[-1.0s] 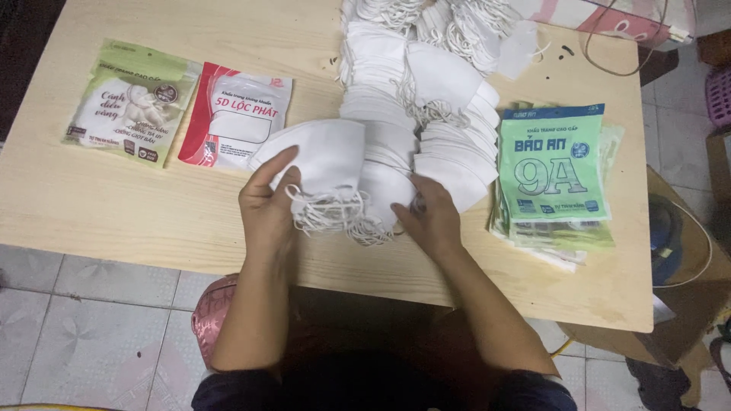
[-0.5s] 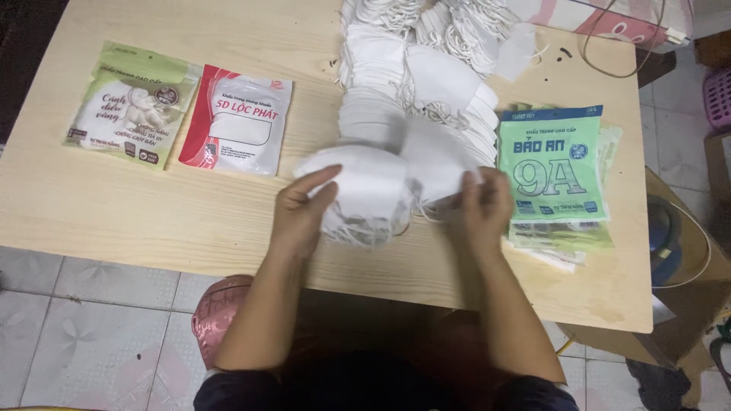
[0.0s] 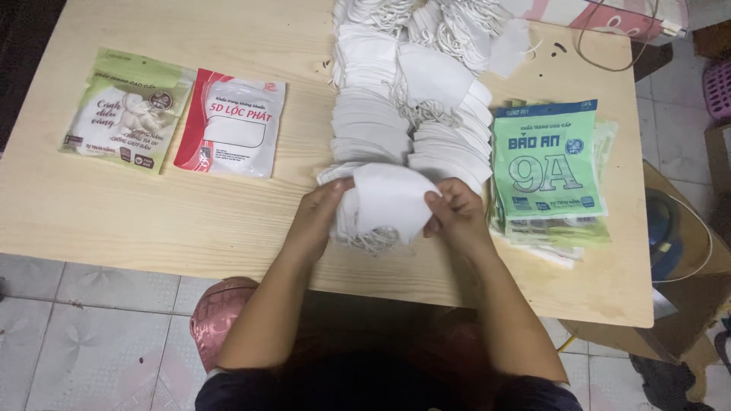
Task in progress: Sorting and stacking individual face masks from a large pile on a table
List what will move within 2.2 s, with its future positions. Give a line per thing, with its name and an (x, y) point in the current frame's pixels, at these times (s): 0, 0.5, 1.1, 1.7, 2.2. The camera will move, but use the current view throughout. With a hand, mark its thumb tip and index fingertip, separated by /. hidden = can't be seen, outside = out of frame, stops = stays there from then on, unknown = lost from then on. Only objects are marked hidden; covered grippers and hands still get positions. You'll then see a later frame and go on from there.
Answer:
stack of white face masks: (352, 203) (362, 191) (379, 195) (374, 190) (366, 205)
small bunch of white face masks: (394, 200) (379, 206) (394, 224) (386, 214) hidden
small bunch of white face masks: (448, 172) (448, 172) (448, 172) (476, 170) (409, 216)
left hand: (340, 179)/(358, 180) (349, 193)/(356, 186) (361, 206)/(370, 197) (358, 197)/(363, 190) (354, 188)/(359, 177)
right hand: (431, 193)/(430, 193) (415, 198)/(416, 198) (450, 187)/(464, 172) (511, 169)/(518, 170) (428, 201)/(432, 198)

